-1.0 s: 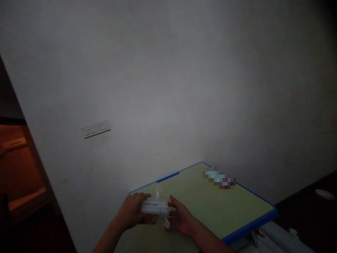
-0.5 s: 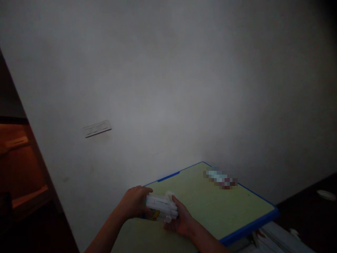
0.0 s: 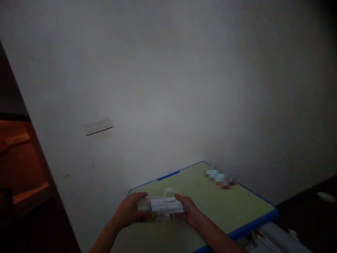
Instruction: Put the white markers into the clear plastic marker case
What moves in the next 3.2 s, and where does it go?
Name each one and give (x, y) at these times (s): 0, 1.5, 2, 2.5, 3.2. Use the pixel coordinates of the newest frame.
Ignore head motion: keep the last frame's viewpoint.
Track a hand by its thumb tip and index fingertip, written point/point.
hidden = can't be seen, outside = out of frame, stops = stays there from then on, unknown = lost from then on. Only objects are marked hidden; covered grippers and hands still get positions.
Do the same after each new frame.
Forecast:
clear plastic marker case: (154, 209) (148, 217) (147, 219) (147, 221) (129, 208)
bunch of white markers: (167, 205) (173, 204) (177, 204) (181, 206) (176, 208)
left hand: (143, 214)/(147, 195) (139, 223)/(141, 207) (138, 225)/(139, 208) (141, 228)/(143, 210) (126, 210)/(125, 206)
right hand: (176, 193)/(175, 198) (179, 212)/(177, 198) (176, 216)/(179, 194) (167, 222)/(162, 212) (174, 221)/(172, 202)

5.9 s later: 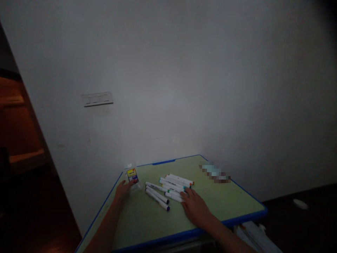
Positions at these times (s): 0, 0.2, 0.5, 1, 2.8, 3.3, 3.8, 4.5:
clear plastic marker case: hidden (126, 184) (127, 186) (157, 190) hidden (141, 185) stops
right hand: (185, 203)/(180, 195) (179, 198)/(176, 190) (168, 183)/(164, 184) (159, 195)/(155, 197) (171, 187)/(175, 182) (170, 191)/(174, 184) (175, 188)/(179, 185) (177, 189)/(179, 187)

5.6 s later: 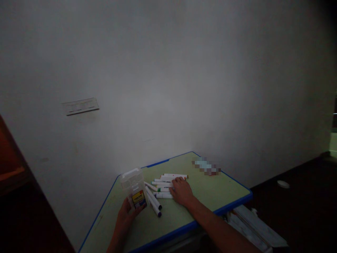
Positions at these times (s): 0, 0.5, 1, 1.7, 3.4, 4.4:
white marker with orange-red cap: (176, 176) (176, 176) (176, 176) (176, 176) (170, 167) (180, 170)
right hand: (171, 188)/(173, 186) (171, 192)/(171, 188) (170, 197)/(171, 192) (170, 196)/(169, 192) (177, 175)/(174, 172) (181, 181)/(181, 182)

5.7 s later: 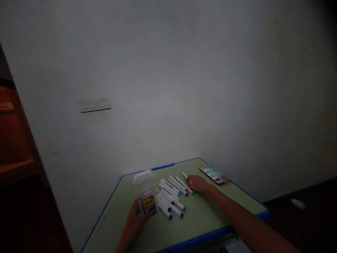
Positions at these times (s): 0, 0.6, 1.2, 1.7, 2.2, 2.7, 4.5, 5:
white marker with orange-red cap: (186, 177) (193, 182) (193, 182) (193, 182) (193, 182) (193, 182) (182, 184) (183, 184)
left hand: (152, 210)/(147, 198) (151, 211)/(146, 198) (153, 210)/(148, 197) (154, 209)/(148, 198) (153, 210)/(148, 198) (154, 211)/(149, 199) (156, 206)/(148, 192) (147, 204)/(143, 191)
right hand: (192, 186)/(188, 183) (177, 197)/(173, 190) (176, 193)/(176, 189) (179, 195)/(179, 195) (176, 191)/(175, 192) (171, 193)/(170, 194) (175, 202)/(175, 193) (176, 202)/(176, 193)

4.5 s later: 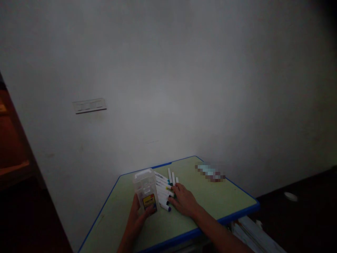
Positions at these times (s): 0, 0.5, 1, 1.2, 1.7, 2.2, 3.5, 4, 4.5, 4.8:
left hand: (151, 204)/(144, 191) (143, 202)/(140, 190) (137, 207)/(132, 218) (139, 207)/(135, 215) (135, 199)/(136, 195) (146, 199)/(143, 190) stops
right hand: (171, 199)/(171, 190) (172, 199)/(172, 191) (176, 196)/(176, 197) (176, 195)/(175, 195) (175, 190)/(175, 189) (177, 191)/(177, 189) (171, 187)/(173, 184) (175, 191)/(175, 189) stops

